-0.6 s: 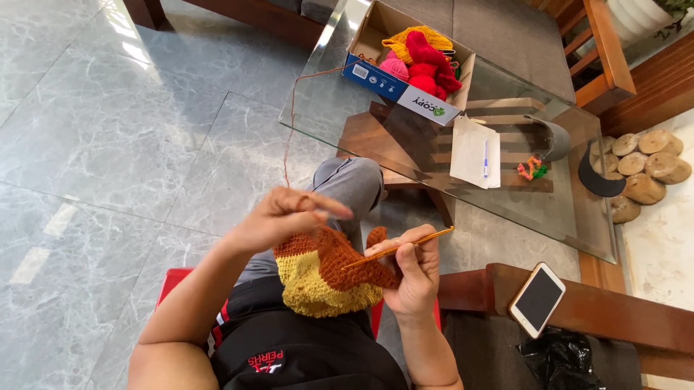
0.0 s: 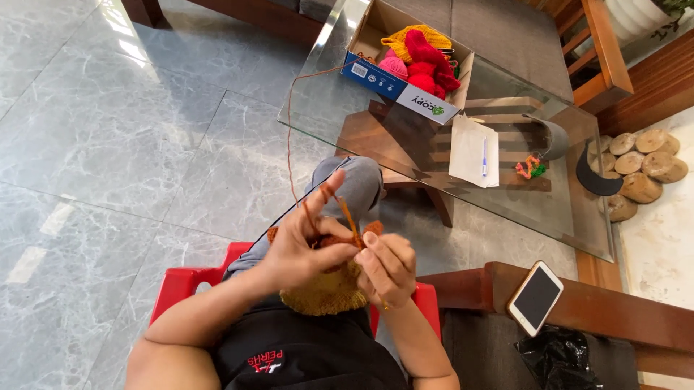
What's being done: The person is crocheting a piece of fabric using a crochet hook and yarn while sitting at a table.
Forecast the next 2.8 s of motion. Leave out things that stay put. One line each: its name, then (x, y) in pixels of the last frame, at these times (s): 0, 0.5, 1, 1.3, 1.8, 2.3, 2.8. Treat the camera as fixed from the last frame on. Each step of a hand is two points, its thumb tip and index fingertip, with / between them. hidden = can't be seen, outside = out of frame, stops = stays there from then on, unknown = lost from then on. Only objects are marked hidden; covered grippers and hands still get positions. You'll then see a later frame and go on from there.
orange crochet hook: (359, 243) (407, 260) (403, 240) (396, 253) (405, 253) (399, 240) (408, 262)
left hand: (358, 256)/(344, 178) (329, 240)/(348, 204) (351, 247)/(358, 214) (336, 203)/(335, 194) (346, 269)/(343, 169) (349, 259)/(353, 181) (347, 241)/(348, 184)
right hand: (360, 255)/(358, 255) (410, 266)/(409, 259) (409, 243)/(407, 239) (409, 247)/(404, 248) (397, 252)/(397, 260) (406, 240)/(407, 243) (395, 252)/(391, 255)

